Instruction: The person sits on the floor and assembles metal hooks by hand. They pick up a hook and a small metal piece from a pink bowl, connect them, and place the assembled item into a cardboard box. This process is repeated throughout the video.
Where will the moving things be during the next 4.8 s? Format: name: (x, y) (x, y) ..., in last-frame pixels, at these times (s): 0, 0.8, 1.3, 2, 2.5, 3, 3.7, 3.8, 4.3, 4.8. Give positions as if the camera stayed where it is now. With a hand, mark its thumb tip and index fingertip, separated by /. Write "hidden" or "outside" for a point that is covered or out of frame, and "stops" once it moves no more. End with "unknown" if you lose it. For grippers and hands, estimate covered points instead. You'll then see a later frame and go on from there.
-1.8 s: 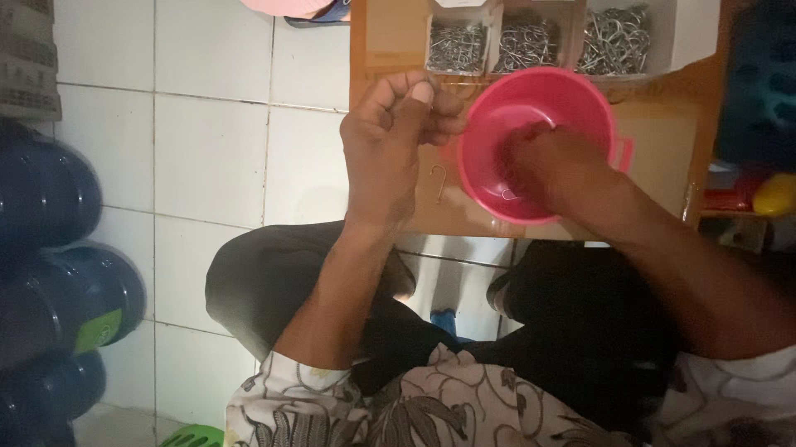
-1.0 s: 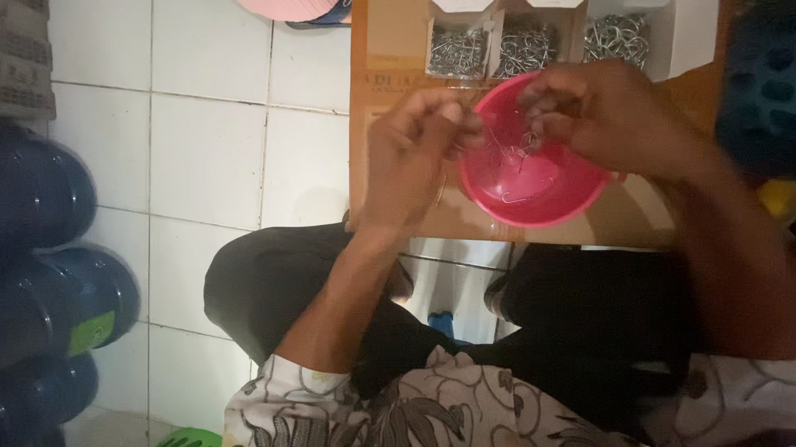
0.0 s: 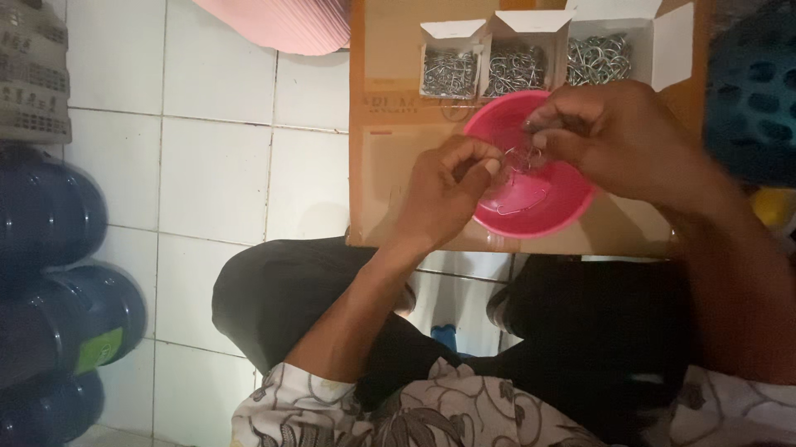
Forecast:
small bunch of metal hooks: (504, 159) (511, 154) (493, 139) (507, 148) (504, 144) (408, 91) (398, 90) (396, 90) (397, 90) (411, 98)
silver metal hook: (529, 151) (526, 141) (521, 146) (517, 149) (513, 140) (527, 86) (474, 59) (464, 56) hidden hidden
left hand: (489, 166)/(501, 169) (501, 158)/(508, 163) (487, 146)/(495, 149) (495, 153)/(502, 148) (497, 157)/(504, 146) (406, 104)/(413, 100) (397, 106)/(407, 104) (393, 106)/(402, 103) (393, 107)/(408, 106) (405, 110)/(417, 105)
right hand: (537, 139)/(525, 137) (541, 140)/(532, 142) (540, 146)/(516, 144) (557, 119)/(545, 124) (522, 137)/(524, 155) (534, 90)/(531, 92) (489, 64)/(493, 57) (470, 63)/(476, 62) (501, 152)/(486, 172) (504, 144)/(504, 154)

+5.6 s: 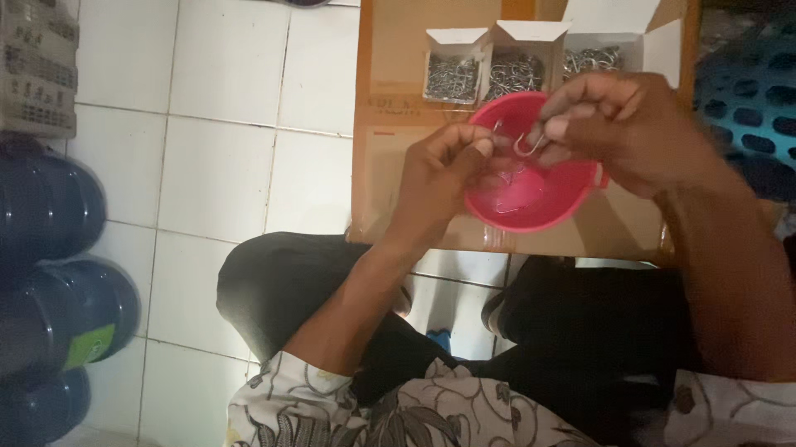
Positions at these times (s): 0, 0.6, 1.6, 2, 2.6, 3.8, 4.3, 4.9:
small bunch of metal hooks: (493, 134) (491, 124) (507, 137) (464, 112) (443, 109) (469, 132) (467, 129) (489, 140)
silver metal hook: (527, 144) (524, 142) (516, 138) (572, 90) hidden hidden hidden hidden
left hand: (488, 143)/(502, 143) (486, 134)/(491, 126) (500, 150)/(507, 146) (458, 118)/(463, 112) (437, 115)/(441, 107) (464, 141)/(472, 142) (463, 139)/(472, 138) (483, 149)/(492, 152)
right hand: (546, 130)/(538, 123) (552, 152)/(544, 142) (506, 160)/(525, 166) (581, 98)/(582, 97) (566, 61)/(569, 64) (509, 143)/(519, 167) (511, 161)/(518, 180) (510, 161)/(513, 150)

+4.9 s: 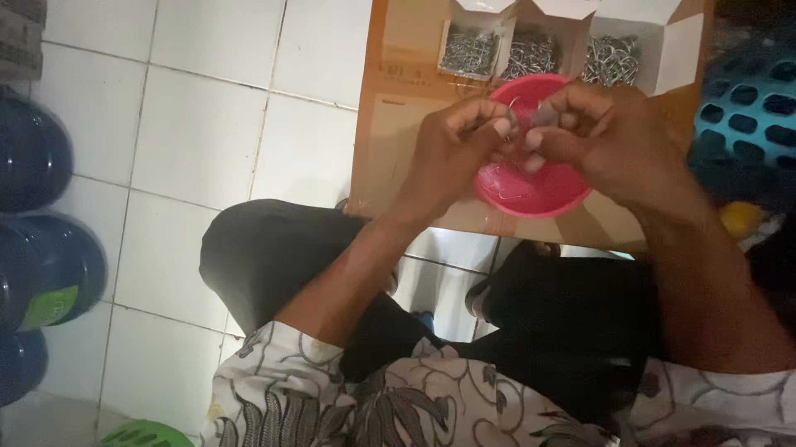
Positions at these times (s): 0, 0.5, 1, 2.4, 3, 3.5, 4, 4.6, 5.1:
small bunch of metal hooks: (511, 114) (510, 118) (508, 114) (491, 90) (497, 88) (482, 91) (468, 88) (482, 99) (479, 95)
silver metal hook: (522, 138) (516, 123) (513, 116) (504, 100) (501, 94) (545, 80) (586, 44) hidden hidden
left hand: (505, 124)/(512, 128) (501, 126)/(512, 121) (502, 127)/(512, 120) (486, 103)/(493, 104) (493, 103)/(499, 101) (476, 104)/(485, 99) (465, 97)/(473, 97) (477, 108)/(484, 102) (472, 105)/(483, 102)
right hand: (528, 139)/(533, 128) (517, 135)/(519, 128) (512, 135)/(517, 123) (514, 111)/(510, 118) (513, 118)/(511, 118) (552, 88)/(556, 98) (575, 39)/(584, 45) (505, 148)/(505, 149) (506, 130)/(502, 139)

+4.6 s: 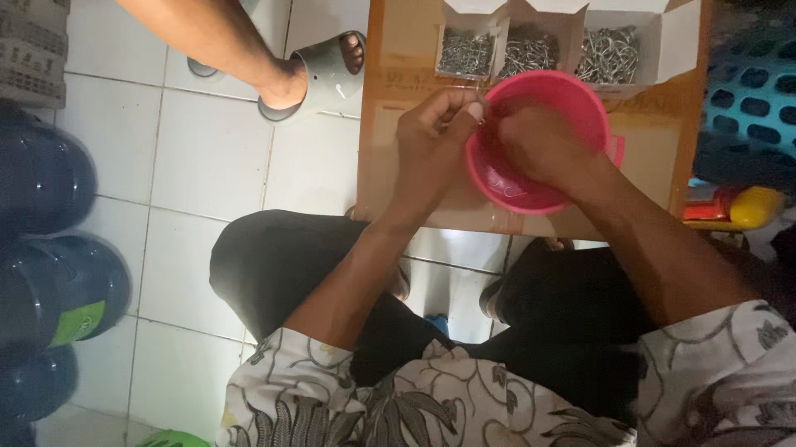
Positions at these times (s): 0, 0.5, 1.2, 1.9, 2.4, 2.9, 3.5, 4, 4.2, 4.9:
small bunch of metal hooks: (480, 99) (476, 96) (495, 97) (484, 89) (460, 82) (401, 59) (411, 59) (417, 60) (440, 71) (488, 99)
silver metal hook: hidden hidden (512, 111) (515, 95) (490, 87) (474, 43) hidden hidden hidden hidden
left hand: (475, 108)/(483, 102) (470, 106)/(480, 101) (489, 112)/(498, 104) (476, 100)/(481, 93) (459, 88)/(459, 79) (401, 74)/(411, 68) (411, 73)/(418, 65) (416, 77)/(424, 71) (438, 84)/(447, 79) (487, 110)/(494, 108)
right hand: (509, 146)/(509, 148) (507, 129)/(504, 137) (529, 113)/(536, 121) (517, 111)/(529, 125) (498, 85)/(494, 90) (493, 46)/(502, 65) (552, 140)/(550, 141) (521, 146)/(518, 151) (490, 141)/(493, 142) (505, 116)/(521, 129)

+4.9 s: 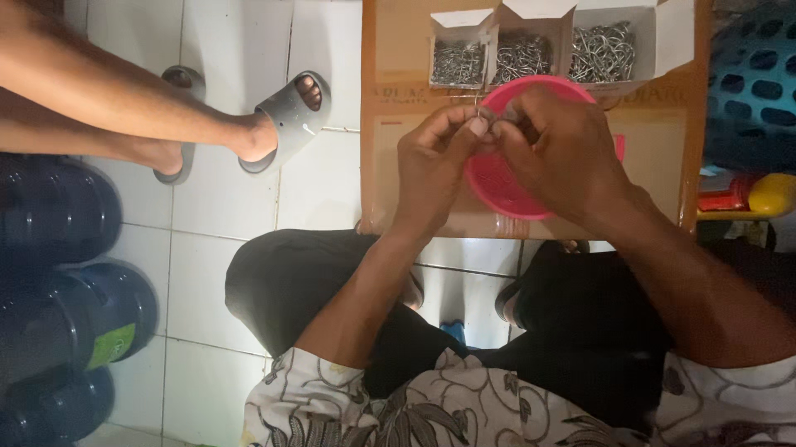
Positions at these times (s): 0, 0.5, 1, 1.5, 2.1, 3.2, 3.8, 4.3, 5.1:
small bunch of metal hooks: (480, 110) (475, 111) (426, 88) (399, 80) (423, 84) (475, 108) (470, 102) (472, 111) (382, 97)
silver metal hook: (489, 117) (482, 114) (509, 81) (479, 44) hidden hidden hidden hidden hidden
silver metal hook: hidden hidden hidden hidden hidden (511, 109) (501, 98) (478, 116) (466, 54)
left hand: (479, 123)/(487, 119) (475, 125)/(486, 120) (429, 95)/(433, 89) (399, 94)/(407, 87) (425, 99)/(434, 93) (475, 121)/(482, 115) (471, 115)/(480, 110) (474, 125)/(483, 117) (387, 110)/(396, 107)
right hand: (500, 125)/(516, 137) (496, 122)/(509, 138) (515, 89)/(526, 98) (490, 45)/(506, 51) (555, 132)/(547, 145) (522, 92)/(523, 93) (516, 109)/(511, 108) (482, 123)/(479, 123) (492, 59)/(496, 75)

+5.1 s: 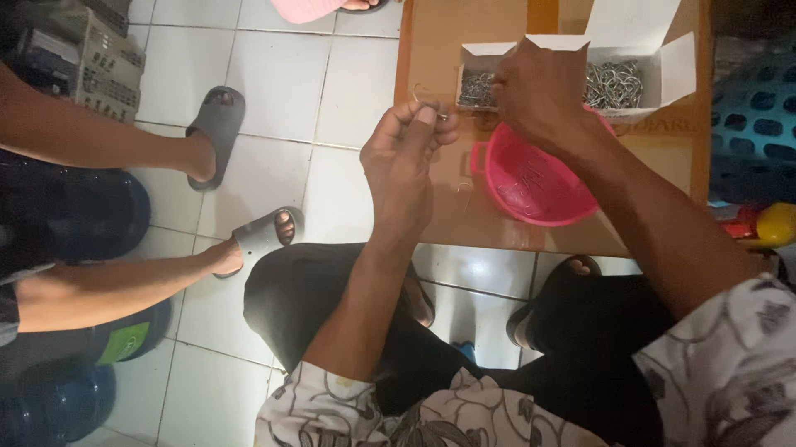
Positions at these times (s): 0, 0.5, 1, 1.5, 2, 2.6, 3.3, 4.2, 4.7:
small bunch of metal hooks: (424, 101) (422, 99) (455, 109) (490, 127) (508, 141) (526, 140) (510, 136) (483, 127) (430, 112)
silver metal hook: hidden hidden hidden (556, 140) (551, 133) (540, 141) (524, 153) (495, 132) (489, 71)
left hand: (428, 111)/(435, 111) (428, 110)/(434, 107) (459, 125)/(468, 116) (492, 137)/(497, 134) (507, 149)/(516, 149) (529, 149)/(537, 142) (507, 147)/(512, 141) (483, 137)/(487, 131) (432, 122)/(437, 115)
right hand: (515, 86)/(519, 99) (555, 101)/(560, 125) (531, 172)/(539, 171) (565, 154)/(560, 157) (550, 144)/(546, 146) (541, 155)/(544, 144) (532, 157)/(531, 148) (508, 145)/(522, 168) (509, 85)/(513, 85)

